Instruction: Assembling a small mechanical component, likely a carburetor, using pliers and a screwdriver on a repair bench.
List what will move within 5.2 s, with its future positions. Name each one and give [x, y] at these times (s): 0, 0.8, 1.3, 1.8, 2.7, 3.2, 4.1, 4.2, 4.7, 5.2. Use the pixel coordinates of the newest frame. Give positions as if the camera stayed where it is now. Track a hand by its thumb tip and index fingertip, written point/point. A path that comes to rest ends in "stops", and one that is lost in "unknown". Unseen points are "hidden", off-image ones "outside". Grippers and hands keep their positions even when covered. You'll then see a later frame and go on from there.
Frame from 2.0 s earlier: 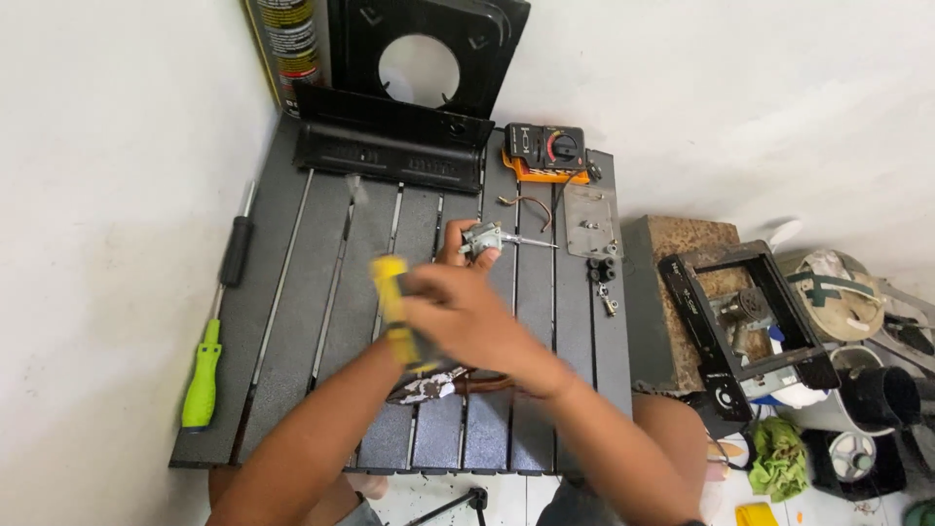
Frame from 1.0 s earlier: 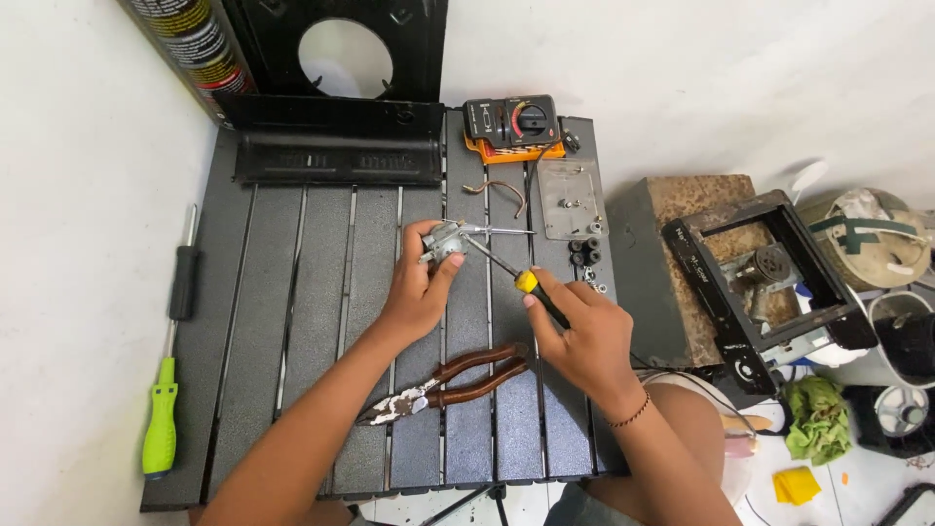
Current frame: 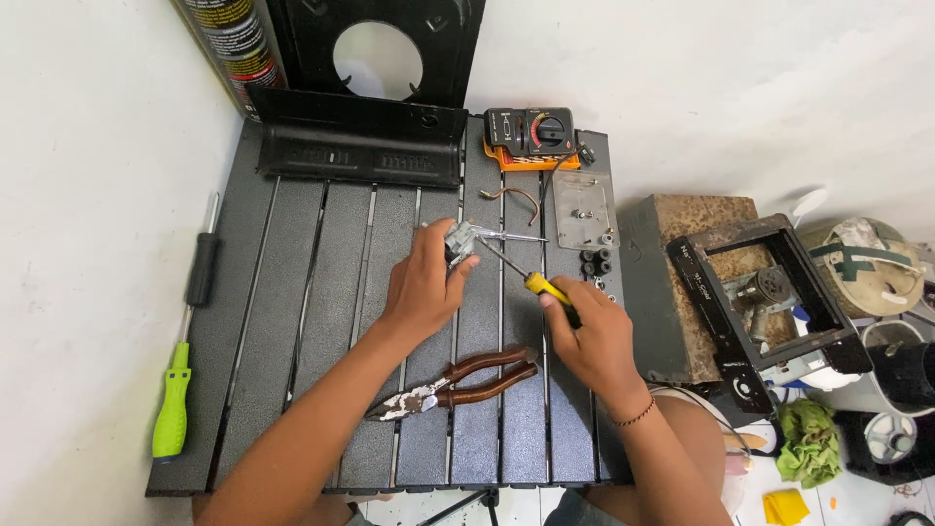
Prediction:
small silver metal valve body: [460, 241] [463, 242] [460, 244] [429, 234] [458, 244] [457, 244] [456, 233] [457, 234] [463, 231] [467, 233]
yellow and black screwdriver: [536, 282] [539, 290] [546, 288] [525, 322] [508, 319] stops
left hand: [475, 258]/[455, 226] [474, 260]/[457, 227] [474, 257]/[457, 229] [437, 238]/[431, 214] [464, 242]/[467, 232] [461, 241]/[464, 231] [434, 227]/[454, 217] [435, 230]/[452, 218] [450, 249]/[457, 217] [458, 254]/[454, 211]
right hand: [545, 298]/[550, 286] [538, 305]/[541, 288] [531, 307]/[533, 289] [524, 335]/[519, 314] [608, 210]/[594, 217] [607, 213]/[598, 214] [606, 214]/[595, 215] [606, 215]/[597, 215] [605, 204]/[605, 201] [476, 265]/[474, 261]

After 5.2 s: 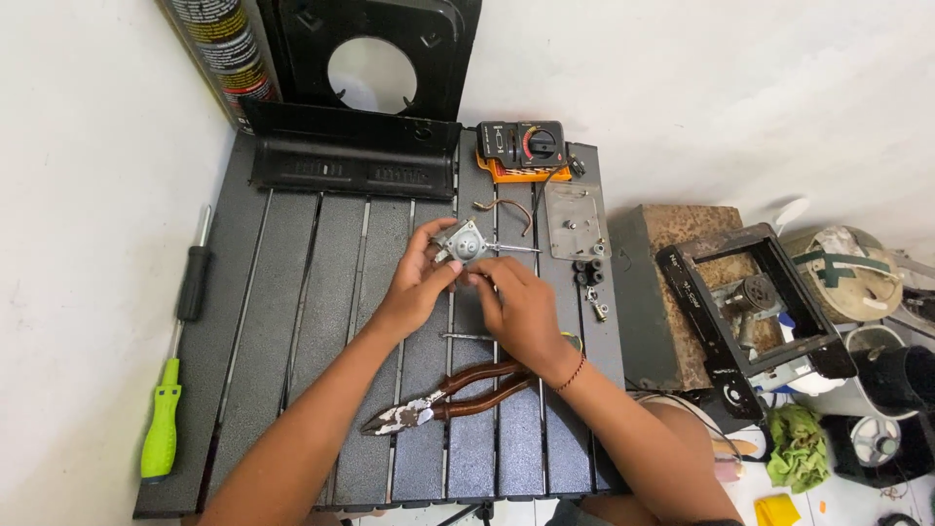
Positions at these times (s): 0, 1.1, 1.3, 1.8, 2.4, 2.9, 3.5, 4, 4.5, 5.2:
yellow and black screwdriver: [482, 338] [482, 338] [482, 338] [482, 338] [482, 338] [482, 338] [482, 338] [482, 338] [515, 346] [531, 310]
left hand: [455, 265]/[450, 222] [449, 251]/[466, 231] [453, 255]/[470, 231] [460, 261]/[470, 228] [468, 281]/[472, 232] [474, 274]/[478, 230] [473, 275]/[477, 233] [474, 280]/[475, 233] [459, 274]/[457, 232] [454, 275]/[454, 234]
right hand: [472, 276]/[470, 272] [483, 274]/[480, 269] [483, 271]/[478, 268] [479, 266]/[472, 264] [484, 270]/[481, 265] [488, 271]/[490, 270] [493, 269]/[490, 267] [481, 270]/[484, 274] [525, 349]/[521, 335] [531, 326]/[525, 294]

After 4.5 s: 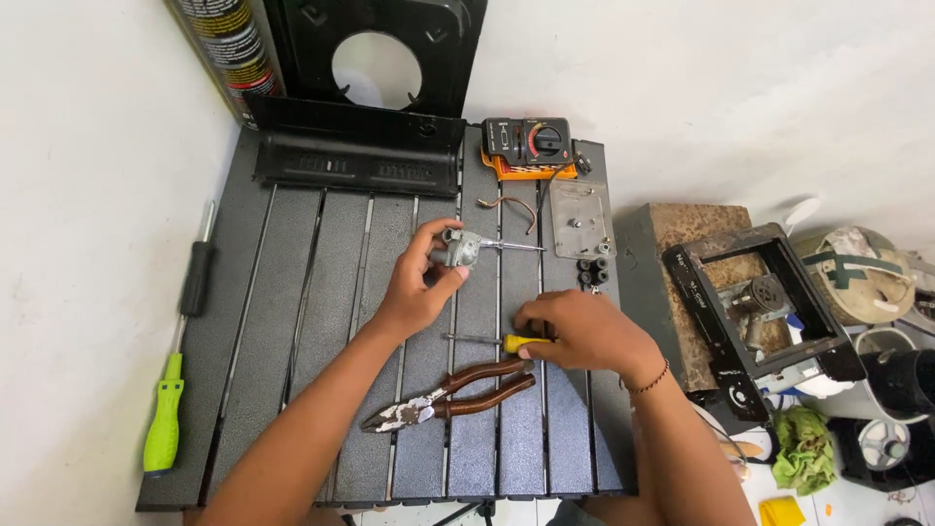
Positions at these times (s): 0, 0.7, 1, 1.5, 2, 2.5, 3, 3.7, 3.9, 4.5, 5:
yellow and black screwdriver: [514, 343] [532, 306] [526, 309] [527, 309] [545, 302] [547, 303] [543, 306] [540, 305] [542, 303] [533, 309] [504, 339]
left hand: [462, 271]/[459, 229] [456, 272]/[456, 230] [452, 276]/[455, 233] [456, 278]/[460, 235] [469, 280]/[471, 235] [479, 279]/[482, 230] [476, 279]/[477, 228] [474, 274]/[478, 230] [462, 267]/[473, 235] [460, 270]/[469, 239] [444, 245]/[455, 222]
right hand: [527, 347]/[523, 333] [533, 324]/[527, 291] [529, 322]/[519, 295] [530, 321]/[521, 296] [554, 316]/[553, 293] [556, 315]/[555, 300] [556, 327]/[565, 301] [551, 324]/[552, 300] [553, 320]/[555, 300] [540, 324]/[533, 310] [510, 349]/[506, 331]

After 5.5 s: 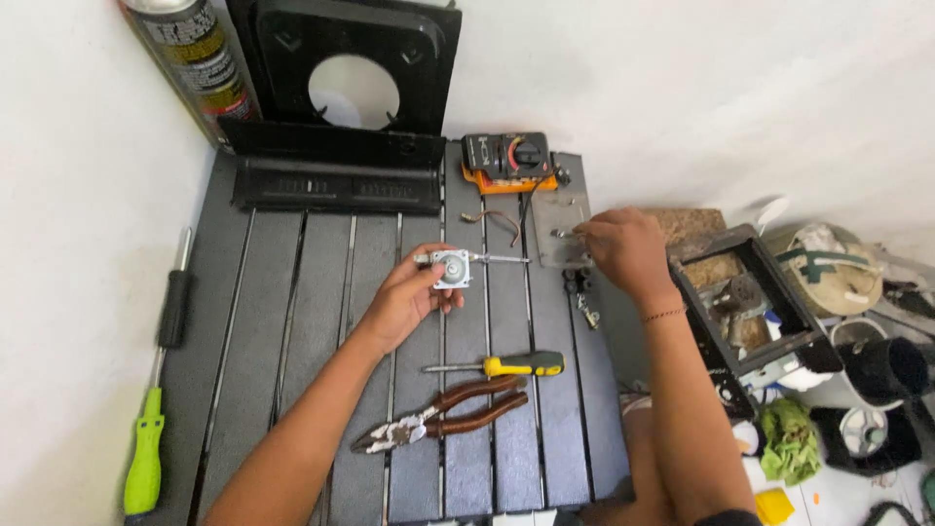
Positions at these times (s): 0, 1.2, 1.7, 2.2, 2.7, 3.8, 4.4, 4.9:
left hand: [439, 266]/[454, 252] [465, 295]/[463, 254] stops
right hand: [587, 233]/[579, 234] [493, 288]/[488, 283] [490, 290]/[487, 283] [489, 292]/[484, 282] stops

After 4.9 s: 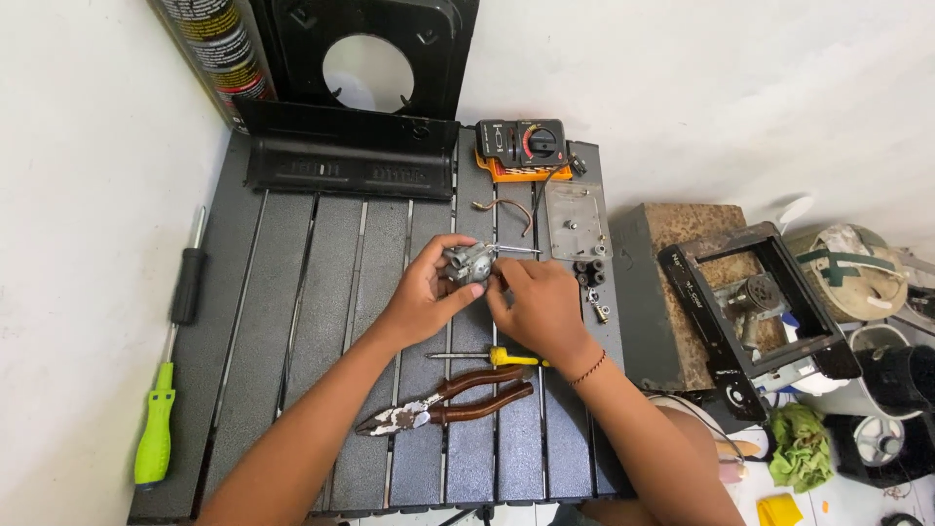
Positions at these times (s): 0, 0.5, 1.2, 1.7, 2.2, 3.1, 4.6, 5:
small silver metal valve body: [469, 264] [456, 254] [416, 240] [430, 250] [430, 252] [432, 257] [443, 255] [441, 253]
yellow and black screwdriver: [500, 357] [500, 357] [534, 333] [514, 309] [514, 307] [515, 310] [524, 301] [526, 300]
left hand: [481, 290]/[474, 243] [465, 276]/[455, 237] [441, 256]/[420, 222] [448, 270]/[430, 230] [447, 269]/[431, 232] [444, 274]/[436, 237] [461, 274]/[448, 237] [460, 271]/[445, 234]
right hand: [494, 279]/[495, 269] [512, 292]/[516, 290] [561, 337]/[547, 332] [522, 331]/[517, 302] [522, 326]/[517, 298] [529, 334]/[531, 306] [532, 317]/[539, 303] [537, 316]/[536, 302]

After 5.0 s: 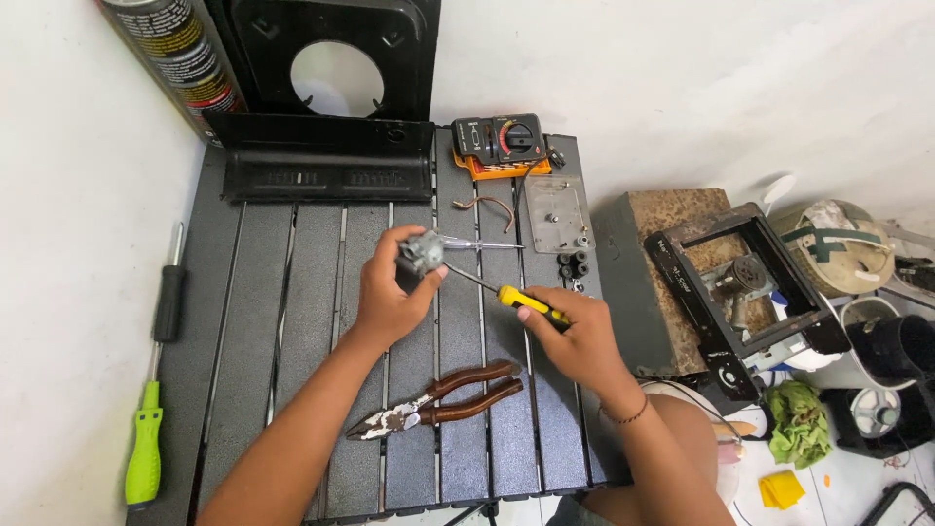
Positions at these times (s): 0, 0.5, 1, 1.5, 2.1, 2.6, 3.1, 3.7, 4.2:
small silver metal valve body: [421, 254] [433, 257] [445, 264] [445, 265] [454, 267] stops
yellow and black screwdriver: [508, 295] [487, 344] stops
small metal screw: hidden hidden hidden hidden [506, 249] [463, 267] hidden hidden hidden
left hand: [441, 271]/[423, 235] [443, 274]/[439, 241] [459, 284]/[453, 247] [458, 282]/[452, 245] [463, 291]/[457, 248] stops
right hand: [520, 311]/[518, 297] [497, 354]/[496, 336] [587, 229]/[576, 226] [577, 222]/[570, 219] [510, 253]/[504, 245] [470, 271]/[463, 259] stops

